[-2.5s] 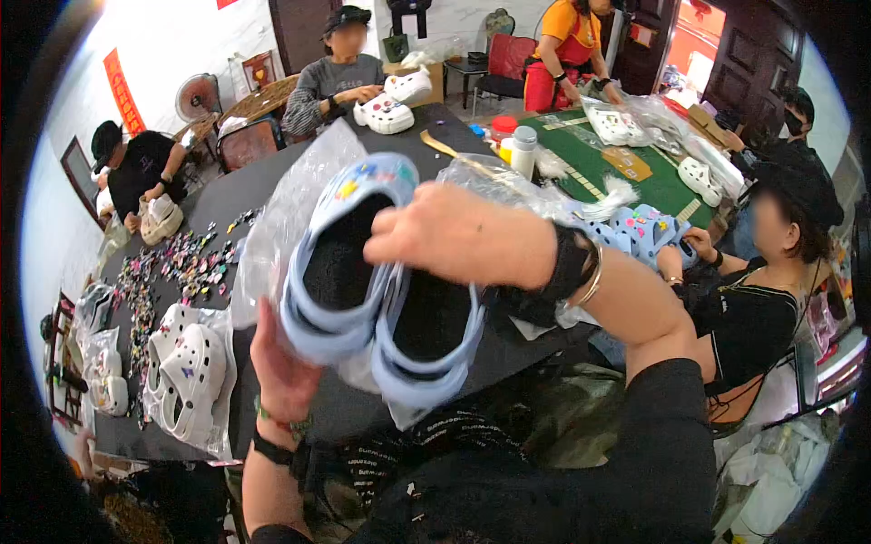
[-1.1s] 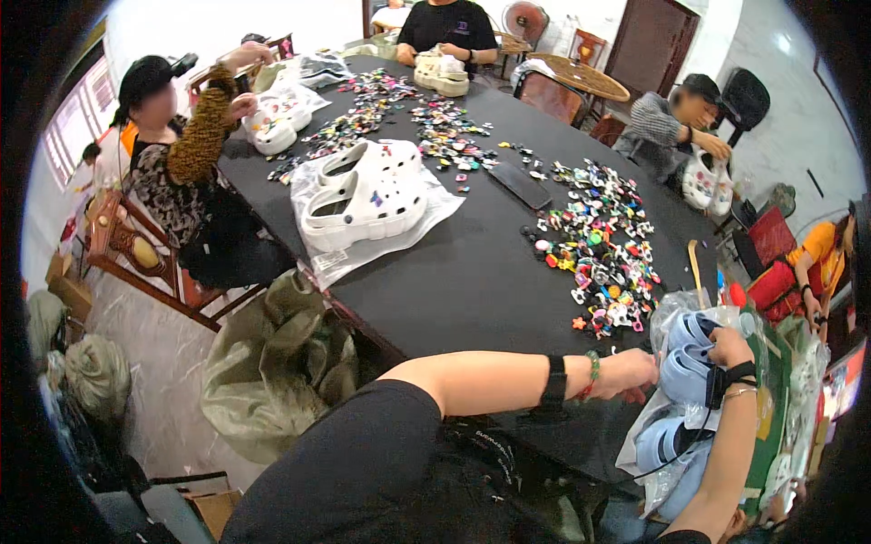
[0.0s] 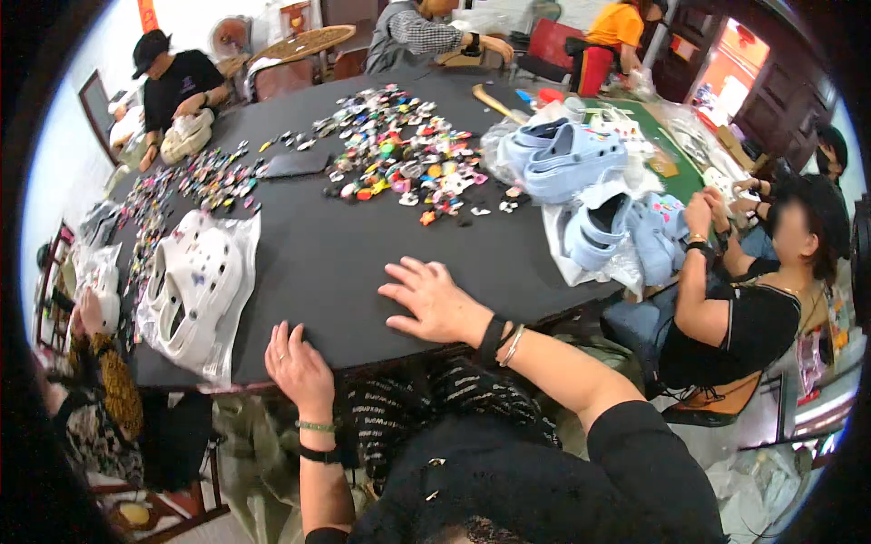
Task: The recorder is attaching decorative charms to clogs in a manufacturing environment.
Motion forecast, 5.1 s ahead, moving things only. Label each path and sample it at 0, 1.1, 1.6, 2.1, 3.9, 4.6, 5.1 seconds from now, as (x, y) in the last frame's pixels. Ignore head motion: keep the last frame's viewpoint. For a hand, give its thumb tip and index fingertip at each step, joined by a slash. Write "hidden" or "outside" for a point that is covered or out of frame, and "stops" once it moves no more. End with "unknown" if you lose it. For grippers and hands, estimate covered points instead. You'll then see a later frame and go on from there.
pair of white clogs: (193, 283) (206, 276) (263, 265) (597, 91) (609, 132) (620, 148) (636, 151)
clear plastic bag: (229, 320) (227, 306) (303, 301) (640, 170) (638, 188) (653, 206) (664, 212)
left hand: (304, 345)/(298, 328) (180, 286)/(176, 279) (241, 269)/(232, 264) (556, 78)/(556, 58) (582, 114)/(581, 110) (589, 136)/(584, 128) (599, 148)/(599, 139)
right hand: (394, 321)/(388, 288) (254, 262)/(266, 266) (326, 233)/(316, 239) (656, 175)/(650, 177) (656, 143)/(651, 134) (609, 129)/(588, 104) (602, 124)/(594, 115)

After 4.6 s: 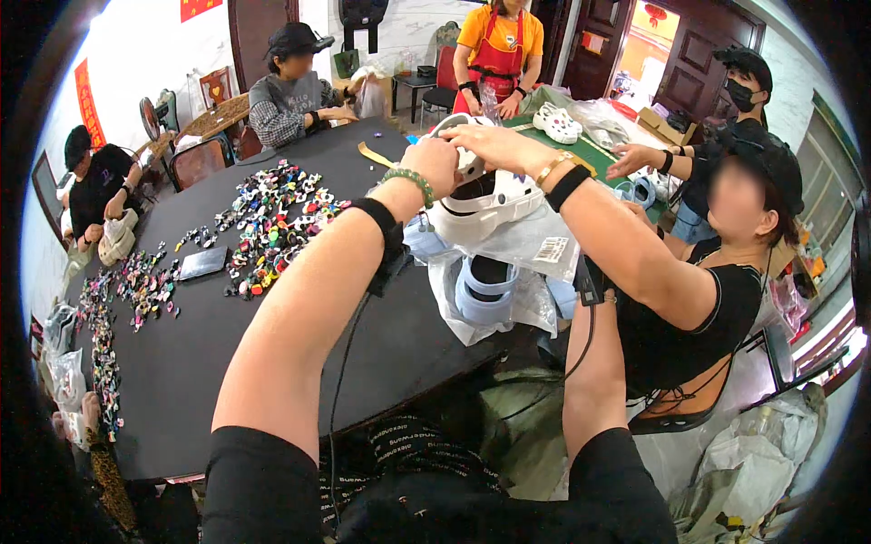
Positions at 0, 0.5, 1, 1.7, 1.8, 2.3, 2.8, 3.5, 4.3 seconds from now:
pair of white clogs: (483, 184) (487, 189) (521, 289) (521, 289) (521, 289) hidden hidden hidden hidden
clear plastic bag: (524, 242) (544, 243) (581, 184) hidden hidden hidden hidden hidden hidden
green woven sack: (263, 543) (263, 543) (263, 543) (263, 543) (263, 543) outside outside outside outside
left hand: (453, 179)/(448, 171) (453, 195)/(453, 184) (222, 268)/(223, 253) (200, 498)/(195, 491) (206, 518)/(201, 512) (309, 536)/(288, 526) outside outside outside
right hand: (473, 164)/(441, 145) (465, 161)/(455, 154) (618, 246)/(609, 234) (346, 386)/(328, 367) (333, 393)/(310, 365) (330, 390)/(315, 360) (333, 387)/(315, 358) (332, 371)/(318, 347) (337, 368)/(324, 343)

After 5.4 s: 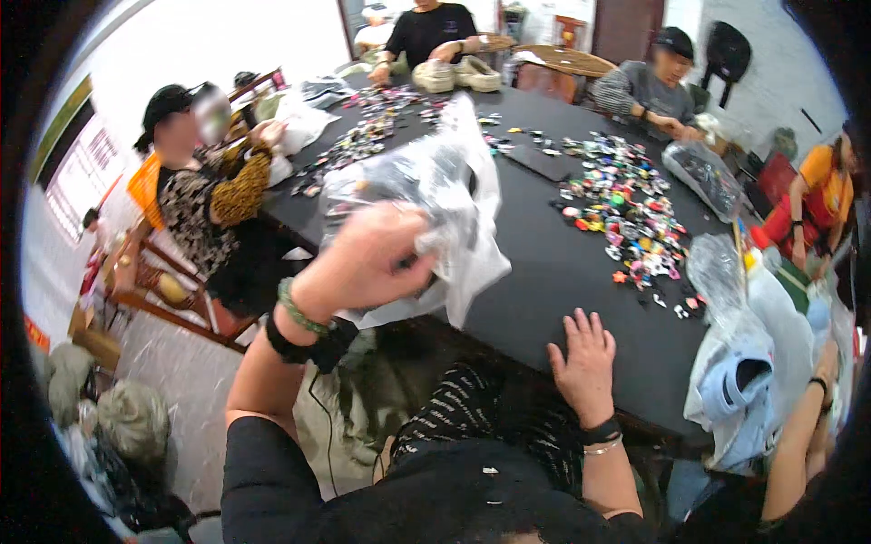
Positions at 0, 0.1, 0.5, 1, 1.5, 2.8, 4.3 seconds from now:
clear plastic bag with barcode: (435, 218) (471, 244) (508, 277) (499, 275) (495, 276) (496, 291) (487, 317)
black clog with charms: (408, 184) (474, 217) (526, 243) (522, 246) (509, 241) (511, 254) (546, 246)
black clog with charms: (388, 231) (437, 262) (486, 279) (478, 284) (470, 277) (473, 284) (576, 290)
left hand: (427, 264)/(414, 257) (483, 310)/(477, 299) (500, 337)/(510, 300) (504, 375)/(490, 370) (508, 381)/(492, 393) (422, 225)/(421, 246) (470, 213)/(461, 211)
right hand: (556, 347)/(574, 319) (556, 348)/(575, 320) (579, 339)/(609, 310) (561, 340)/(560, 318) (549, 327)/(543, 290) (526, 329)/(516, 311) (556, 337)/(577, 323)

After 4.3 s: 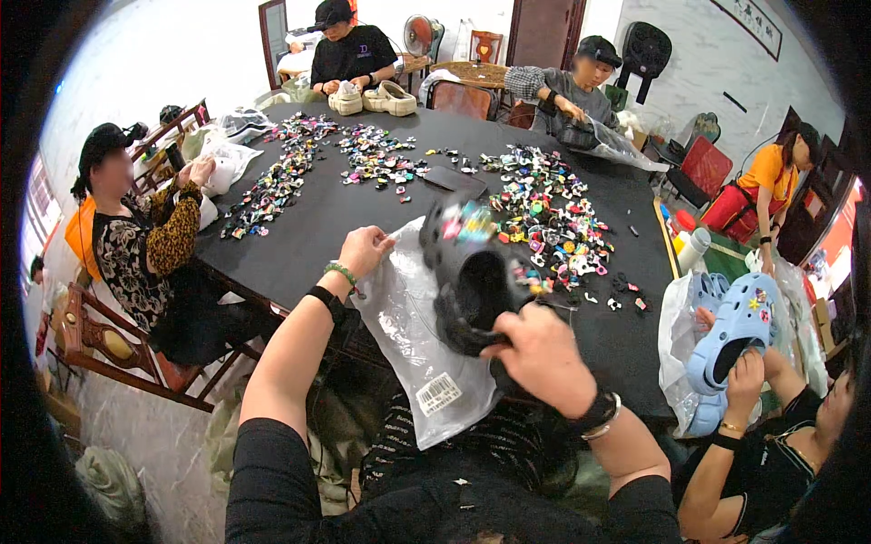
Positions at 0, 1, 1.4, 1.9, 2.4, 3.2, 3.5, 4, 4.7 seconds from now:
clear plastic bag with barcode: (422, 340) (480, 278) stops
black clog with charms: (465, 265) (410, 264) stops
black clog with charms: (501, 302) (489, 308) (486, 310) (484, 318) (469, 308) (459, 321) (460, 320) (467, 314) (470, 316)
left hand: (390, 242)/(381, 241) (454, 336)/(449, 306) (460, 378)/(466, 331) (398, 361)/(421, 350) (393, 329)/(417, 314) (307, 331)/(315, 321) (320, 301)/(329, 292) (475, 339)/(460, 329) (487, 293)/(494, 299)
right hand: (490, 349)/(508, 333) (471, 404)/(461, 373) (525, 342)/(533, 315) (474, 375)/(470, 345) (509, 339)/(511, 331) (504, 300)/(506, 287) (509, 297)/(508, 284) (494, 301)/(496, 289) (496, 301)/(503, 290)

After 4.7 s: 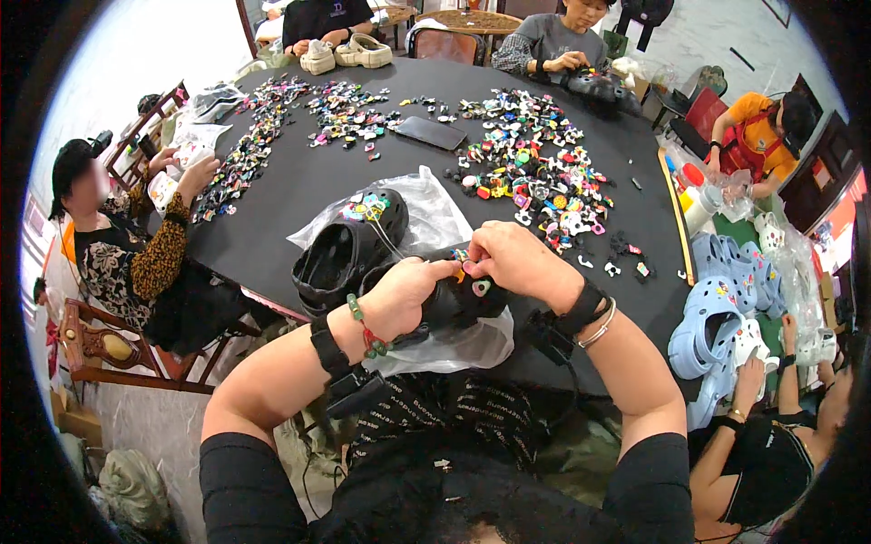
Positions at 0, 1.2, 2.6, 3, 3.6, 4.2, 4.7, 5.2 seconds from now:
black clog with charms: (442, 288) (471, 284) (453, 272) (456, 273) (460, 280) (456, 269) stops
left hand: (460, 263)/(470, 268) (457, 278)/(472, 278) (470, 240)/(477, 250) (474, 243)/(479, 254) (461, 246)/(470, 251) (478, 245)/(468, 251) (474, 246)/(481, 258) (476, 239)/(474, 244)
right hand: (472, 270)/(480, 257) (486, 271)/(487, 262) (492, 286)/(499, 281) (494, 271)/(500, 264) (487, 280)/(491, 271) (501, 277)/(509, 274) (497, 279)/(503, 276) (506, 282)/(507, 273)

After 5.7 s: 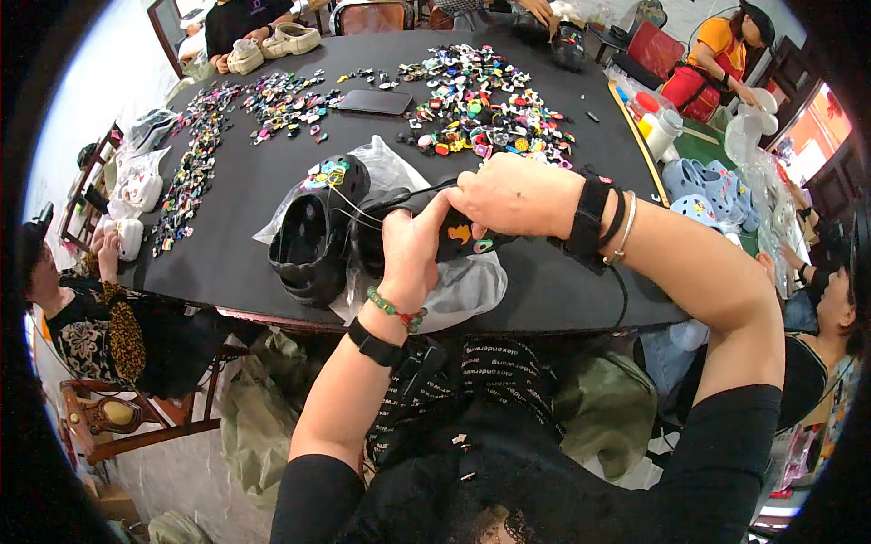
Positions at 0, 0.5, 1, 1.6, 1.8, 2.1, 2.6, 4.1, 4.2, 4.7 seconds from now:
black clog with charms: (433, 228) (431, 227) (434, 222) (436, 220) (434, 221) (435, 218) (438, 218) (454, 202) (452, 202) (460, 204)
left hand: (444, 193)/(453, 202) (453, 197)/(446, 206) (450, 192)/(447, 198) (448, 189)/(458, 197) (449, 188)/(443, 197) (451, 186)/(439, 193) (452, 182)/(456, 192) (474, 164)/(477, 175) (475, 171)/(477, 178) (467, 182)/(477, 188)
right hand: (479, 228)/(474, 198) (477, 227)/(480, 216) (487, 229)/(489, 223) (480, 227)/(492, 212) (486, 224)/(492, 218) (490, 223)/(493, 217) (480, 224)/(486, 201) (507, 250)/(523, 241) (514, 245)/(529, 238) (547, 222)/(568, 218)

